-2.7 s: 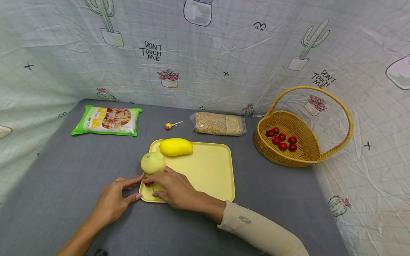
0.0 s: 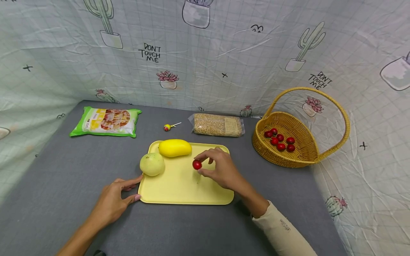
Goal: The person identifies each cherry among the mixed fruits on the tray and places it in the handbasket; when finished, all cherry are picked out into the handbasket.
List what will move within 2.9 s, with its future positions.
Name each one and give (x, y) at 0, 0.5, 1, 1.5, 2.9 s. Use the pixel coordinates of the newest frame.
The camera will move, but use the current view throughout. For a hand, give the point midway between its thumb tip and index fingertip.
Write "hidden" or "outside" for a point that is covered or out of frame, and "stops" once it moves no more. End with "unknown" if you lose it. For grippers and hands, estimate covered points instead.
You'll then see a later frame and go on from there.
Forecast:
red cherry with stem: (197, 164) (222, 148) (246, 138) (269, 131) (287, 130)
right hand: (195, 167) (220, 150) (245, 139) (267, 132) (286, 131)

